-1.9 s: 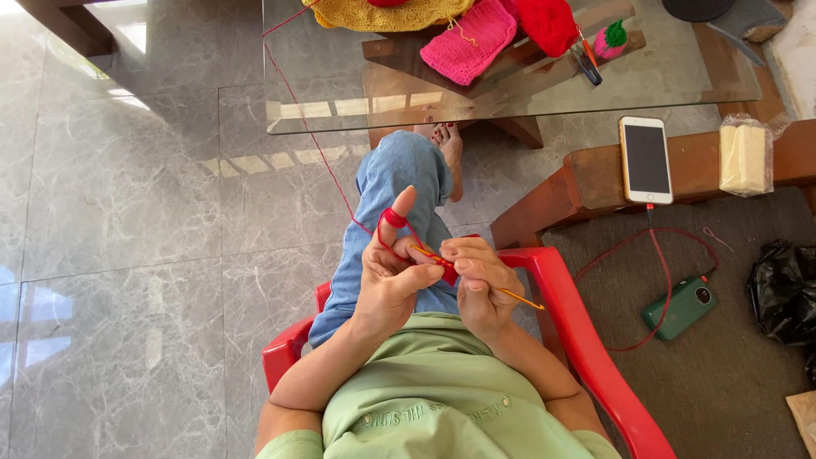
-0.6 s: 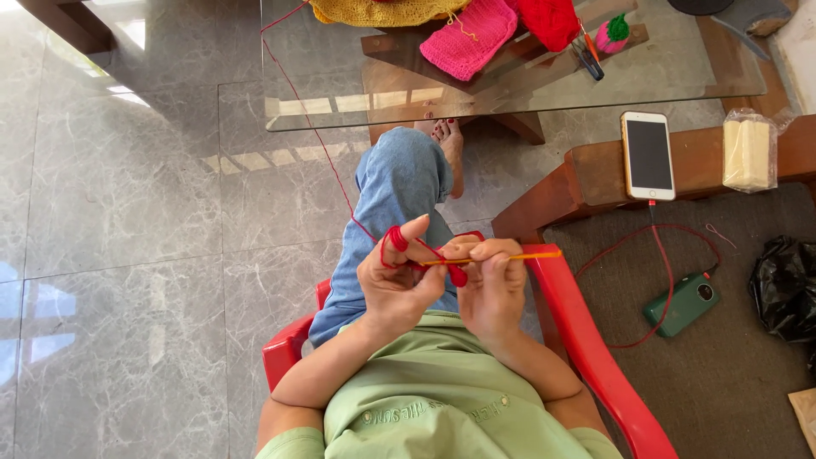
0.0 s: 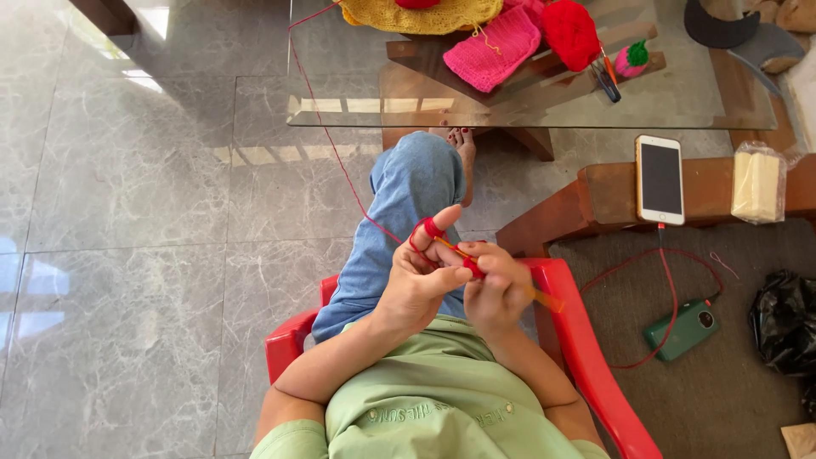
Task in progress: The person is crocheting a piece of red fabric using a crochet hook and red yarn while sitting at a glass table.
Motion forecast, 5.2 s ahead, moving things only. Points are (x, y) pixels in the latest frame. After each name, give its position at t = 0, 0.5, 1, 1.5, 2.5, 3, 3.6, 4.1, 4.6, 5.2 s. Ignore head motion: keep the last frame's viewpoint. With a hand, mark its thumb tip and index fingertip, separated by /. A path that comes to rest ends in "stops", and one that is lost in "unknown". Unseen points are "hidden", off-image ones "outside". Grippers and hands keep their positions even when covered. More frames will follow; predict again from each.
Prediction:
orange crochet hook: (500, 272) (517, 252) (518, 251) (527, 261) (489, 280) (538, 266) (517, 258) (508, 153) (532, 190) (535, 192)
red crochet piece: (472, 268) (479, 272) (478, 280) (479, 281) (476, 250) (485, 273) (481, 270) (456, 176) (488, 201) (494, 206)
left hand: (472, 273)/(456, 211) (454, 269)/(462, 241) (447, 277)/(459, 255) (442, 274)/(457, 246) (464, 260)/(457, 207) (456, 259)/(455, 225) (470, 260)/(472, 237) (446, 184)/(451, 165) (474, 202)/(476, 194) (488, 199)/(488, 196)
right hand: (501, 280)/(481, 264) (522, 244)/(502, 251) (525, 244)/(509, 250) (521, 254)/(506, 259) (474, 286)/(471, 266) (542, 259)/(521, 265) (503, 248)/(488, 247) (479, 295)/(479, 284) (463, 238)/(463, 233) (501, 204)/(491, 191)

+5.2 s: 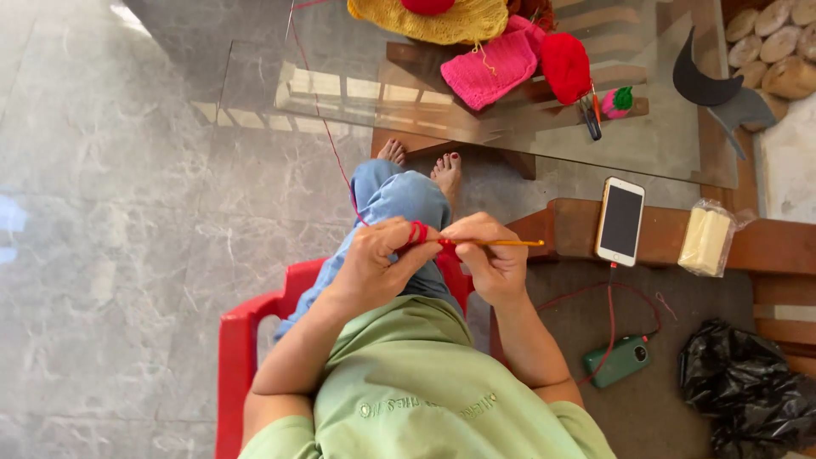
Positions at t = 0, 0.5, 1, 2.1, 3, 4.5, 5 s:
orange crochet hook: (488, 242) (496, 221) (505, 241) (547, 239) (543, 226) (528, 248) (533, 246)
red crochet piece: (447, 249) (466, 228) (486, 225) (469, 250) (505, 244) (504, 273) (506, 267)
left hand: (441, 242)/(442, 239) (462, 237)/(442, 177) (487, 216)/(468, 164) (467, 239)/(464, 197) (460, 238)/(449, 237) (464, 242)/(446, 235) (476, 219)/(470, 155)
right hand: (455, 249)/(449, 234) (496, 221)/(485, 218) (495, 221)/(499, 225) (543, 238)/(531, 235) (551, 224)/(538, 225) (536, 243)/(525, 246) (545, 242)/(532, 243)

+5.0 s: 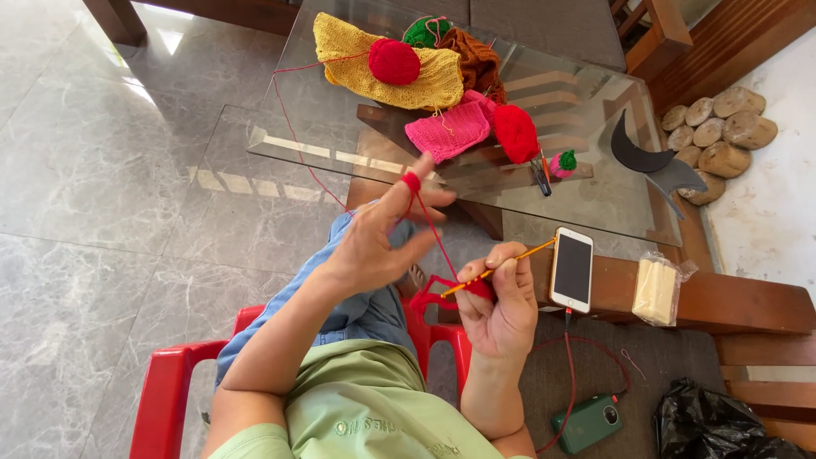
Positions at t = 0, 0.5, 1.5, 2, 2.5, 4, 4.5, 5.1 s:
orange crochet hook: (498, 268) (502, 256) (482, 259) (504, 289) (513, 291) (473, 231) (483, 231) (493, 233)
red crochet piece: (472, 288) (464, 262) (447, 262) (444, 262) (424, 285) (448, 249) (449, 256) (450, 260)
left hand: (439, 236)/(432, 173) (453, 273)/(434, 178) (437, 243)/(416, 178) (441, 247)/(428, 189) (424, 266)/(440, 213) (443, 245)/(434, 201) (421, 257)/(424, 235) (428, 262)/(435, 234)
right hand: (509, 263)/(498, 264) (507, 257)/(495, 252) (473, 259)/(468, 248) (499, 289)/(491, 273) (513, 295)/(497, 283) (487, 230)/(468, 226) (491, 225)/(477, 226) (496, 229)/(484, 229)

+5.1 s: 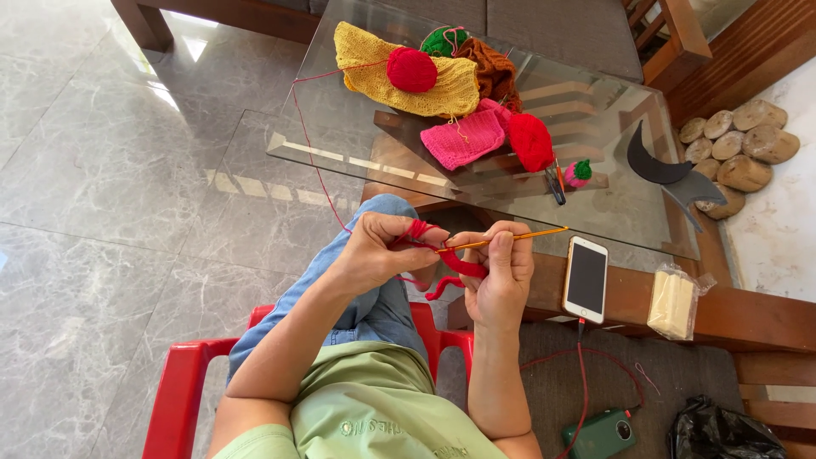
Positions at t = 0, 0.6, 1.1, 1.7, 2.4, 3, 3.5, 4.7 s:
orange crochet hook: (504, 240) (505, 244) (491, 256) (477, 261) (503, 286) (501, 243) (487, 248) (507, 268)
red crochet piece: (460, 265) (459, 265) (452, 258) (455, 258) (451, 270) (457, 264) (464, 252) (446, 256)
left hand: (438, 267)/(446, 239) (436, 261)/(446, 241) (434, 241)/(442, 230) (447, 253)/(411, 241) (441, 261)/(401, 242) (439, 250)/(421, 231) (451, 251)/(428, 168) (445, 248)/(421, 182)
right hand: (507, 236)/(495, 236) (497, 238)/(486, 240) (480, 244)/(470, 242) (476, 260)/(468, 250) (493, 276)/(488, 270) (511, 243)/(496, 243) (494, 249)/(482, 244) (504, 264)/(491, 254)

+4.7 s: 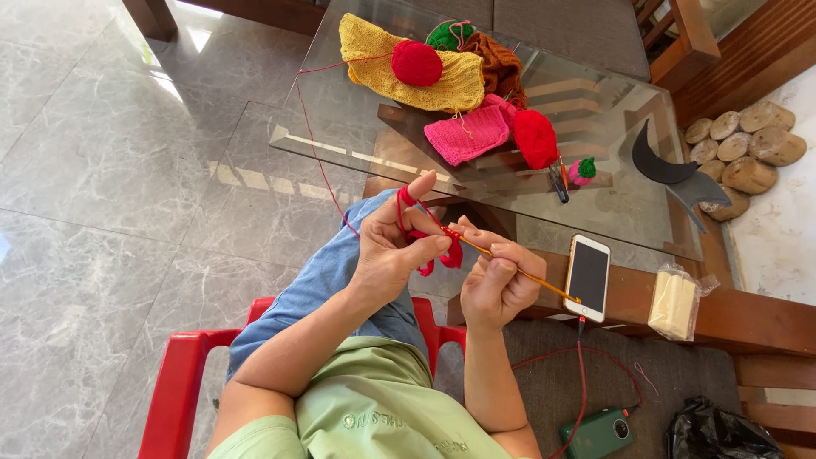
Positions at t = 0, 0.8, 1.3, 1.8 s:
orange crochet hook: (511, 265) (492, 255) (494, 257) (485, 261)
left hand: (449, 245)/(427, 177) (460, 253)/(438, 183) (463, 251)/(445, 186) (442, 238)/(431, 176)
right hand: (509, 261)/(496, 251) (493, 255)/(482, 247) (481, 247)/(472, 241) (478, 257)/(470, 246)

